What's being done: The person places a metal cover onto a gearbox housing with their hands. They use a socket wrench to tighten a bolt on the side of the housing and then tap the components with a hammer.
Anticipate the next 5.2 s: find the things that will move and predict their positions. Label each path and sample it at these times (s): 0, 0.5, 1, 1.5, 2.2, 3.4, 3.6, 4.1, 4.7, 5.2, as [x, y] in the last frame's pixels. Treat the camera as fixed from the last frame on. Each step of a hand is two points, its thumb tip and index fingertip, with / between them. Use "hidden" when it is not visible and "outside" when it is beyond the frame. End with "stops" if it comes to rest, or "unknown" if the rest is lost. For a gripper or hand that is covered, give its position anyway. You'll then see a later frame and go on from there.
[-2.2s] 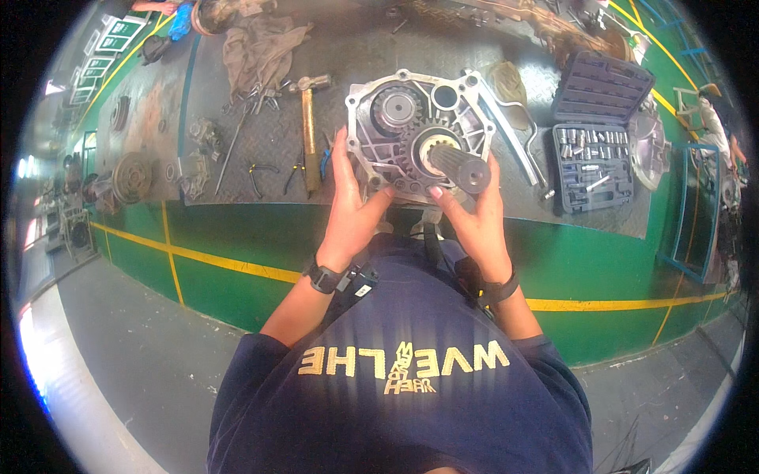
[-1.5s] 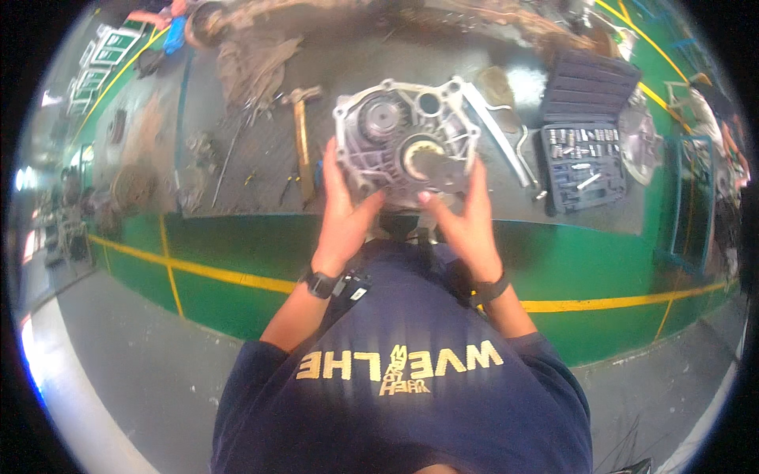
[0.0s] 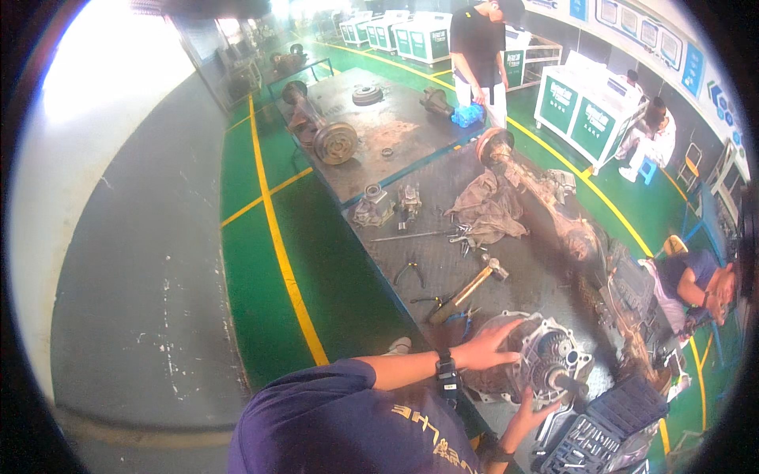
cast metal shifter cover with shaft: [409, 203] [409, 203] [409, 203] [409, 203] [409, 203] [409, 203] [410, 201] [410, 207] [413, 209] [420, 214]
left hand: [514, 358]/[516, 318] [383, 219]/[373, 211] [375, 202]/[358, 187] [390, 204]/[368, 189] [386, 200]/[369, 193] [413, 237]/[410, 228] [415, 229]/[409, 227] [425, 215]/[419, 222] [426, 216]/[415, 232] [425, 225]/[417, 237]
right hand: [530, 391]/[559, 396] [529, 418]/[537, 424] [472, 366]/[484, 390] [439, 371]/[448, 395] [432, 373]/[447, 394] [419, 382]/[426, 391] [405, 403]/[407, 412] [384, 414]/[380, 423] [407, 388]/[411, 394] [426, 375]/[430, 383]

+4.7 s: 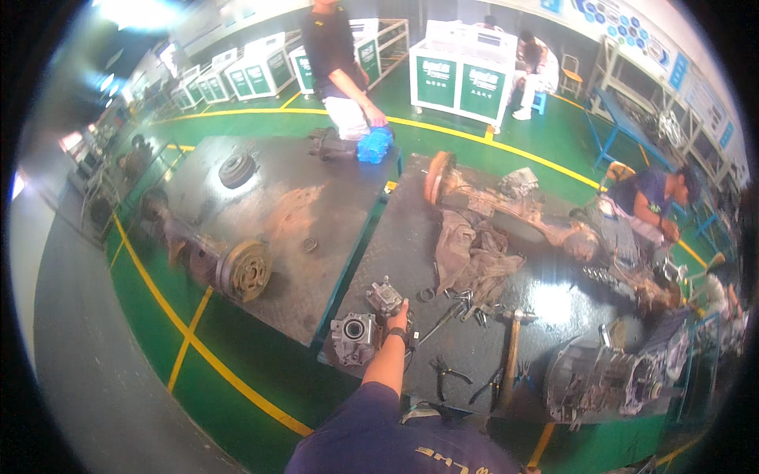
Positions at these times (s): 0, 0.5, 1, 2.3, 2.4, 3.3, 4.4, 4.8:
cast metal shifter cover with shaft: [385, 300] [392, 298] [392, 290] [589, 441] [597, 441] [613, 436] [612, 421] [613, 419]
left hand: [407, 300]/[398, 317] [407, 306]/[402, 320] [393, 306]/[391, 313] [554, 446]/[544, 436] [563, 445]/[556, 434] [586, 439]/[583, 427] [589, 423]/[591, 413] [588, 421]/[591, 412]
right hand: [520, 457]/[523, 456] [527, 439]/[531, 439] [530, 431]/[534, 430] [577, 448]/[572, 438] [585, 449]/[579, 438] [598, 442]/[603, 427] [592, 427]/[607, 410] [594, 426]/[608, 408]

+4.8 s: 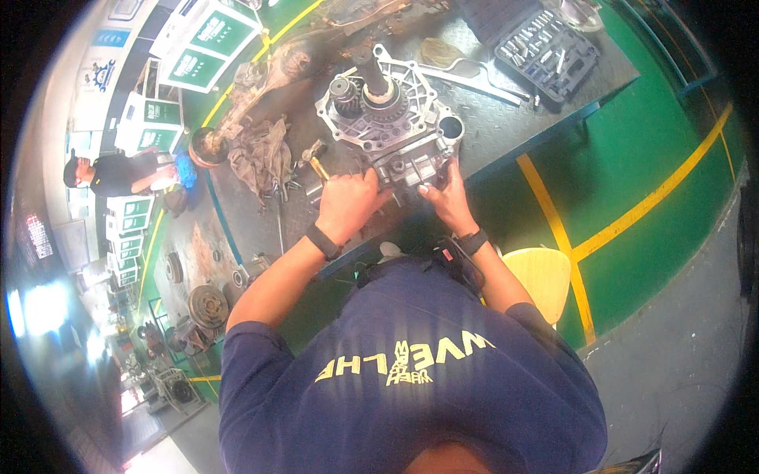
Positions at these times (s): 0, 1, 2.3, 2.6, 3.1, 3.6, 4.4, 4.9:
right hand: [417, 188]/[440, 147] [435, 174]/[445, 154] [445, 159]/[450, 160] [448, 156]/[448, 164] [441, 156]/[446, 164] [447, 152]/[439, 170] [397, 194]/[409, 195] [393, 181]/[390, 192]

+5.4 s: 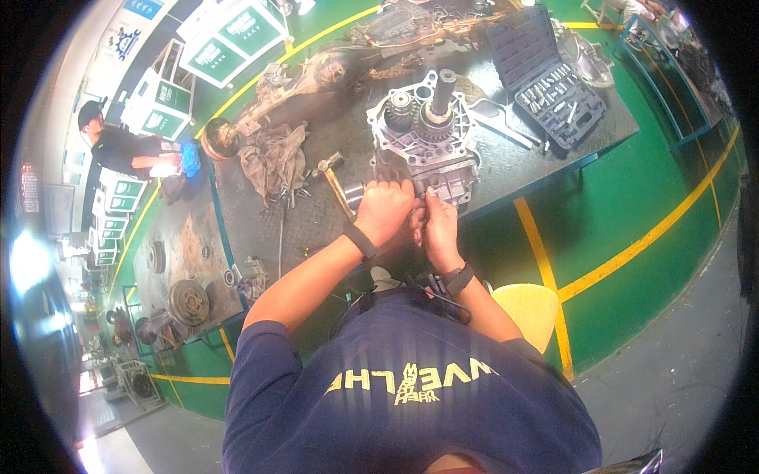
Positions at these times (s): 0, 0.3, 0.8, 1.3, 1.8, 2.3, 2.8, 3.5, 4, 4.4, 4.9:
left hand: [405, 200]/[399, 197] [403, 195]/[397, 192] [403, 199]/[398, 195] [406, 200]/[399, 195] [405, 197]/[399, 194] [407, 198]/[398, 194] [410, 202]/[389, 198] [421, 206]/[402, 205] [411, 204]/[394, 204] [415, 205]/[393, 205] [409, 203]/[382, 204]
right hand: [425, 193]/[414, 206] [427, 191]/[413, 206] [425, 195]/[412, 209] [428, 191]/[417, 207] [432, 188]/[414, 203] [430, 191]/[411, 202] [468, 183]/[471, 186] [484, 181]/[475, 195] [474, 178]/[467, 192] [476, 177]/[468, 189] [468, 193]/[466, 195]

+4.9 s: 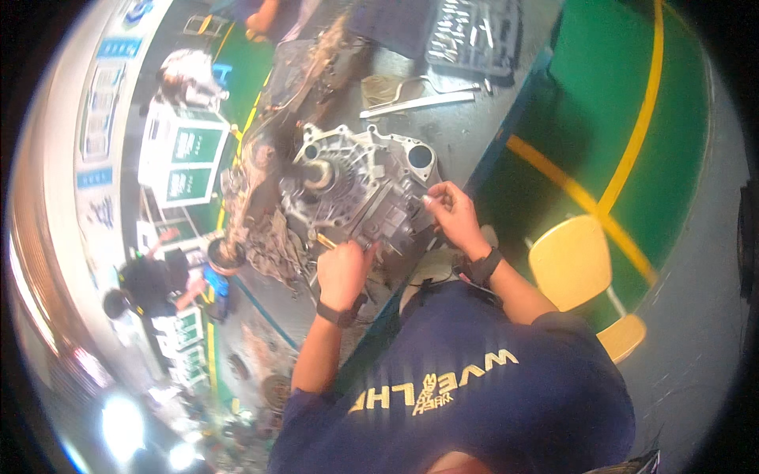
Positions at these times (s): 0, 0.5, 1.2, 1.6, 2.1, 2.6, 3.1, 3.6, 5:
cast metal shifter cover with shaft: [390, 217] [370, 224] [372, 238] [379, 237] [388, 218] [377, 227] [385, 219] [373, 228] [373, 233]
left hand: [374, 248]/[353, 263] [343, 271]/[335, 272] [346, 299]/[338, 284] [344, 298]/[337, 284] [365, 270]/[346, 274] [377, 253]/[356, 253] [369, 251]/[354, 241] [347, 273]/[330, 254] [346, 270]/[328, 254]
right hand: [422, 202]/[425, 202] [409, 209]/[413, 205] [410, 218]/[407, 227] [413, 214]/[410, 231] [418, 198]/[409, 220] [406, 241]/[400, 247] [403, 221]/[397, 228] [403, 218]/[398, 225] [393, 228]/[392, 236]

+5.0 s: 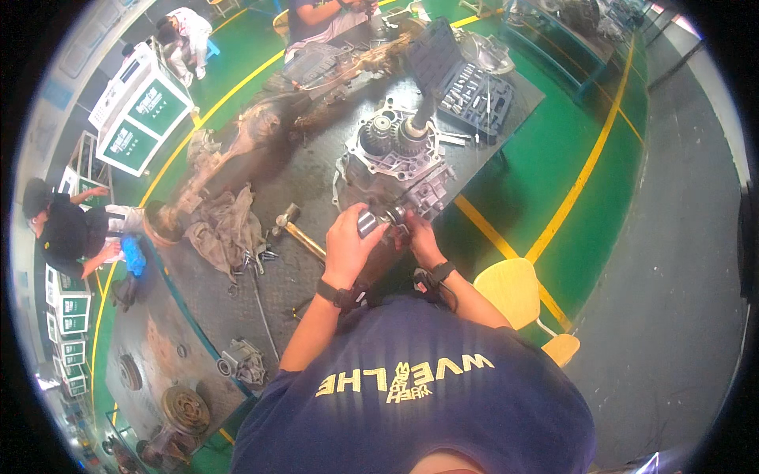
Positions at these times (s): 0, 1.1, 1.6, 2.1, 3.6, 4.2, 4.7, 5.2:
chrome crank-shaped socket wrench: [449, 134] [449, 134] [449, 134] [450, 115] [520, 275] [491, 290] [494, 287] [499, 242]
left hand: [384, 226]/[365, 209] [384, 247]/[353, 218] [331, 280]/[317, 265] [415, 355]/[405, 364] [506, 316]/[508, 311] [488, 327]/[496, 324] [487, 328]/[493, 327] [486, 316]/[485, 334]
right hand: [407, 214]/[400, 223] [409, 213]/[404, 223] [454, 196]/[459, 200] [432, 132]/[435, 134] [465, 268]/[469, 261] [444, 291]/[447, 279] [450, 295]/[456, 282] [479, 202]/[475, 198]

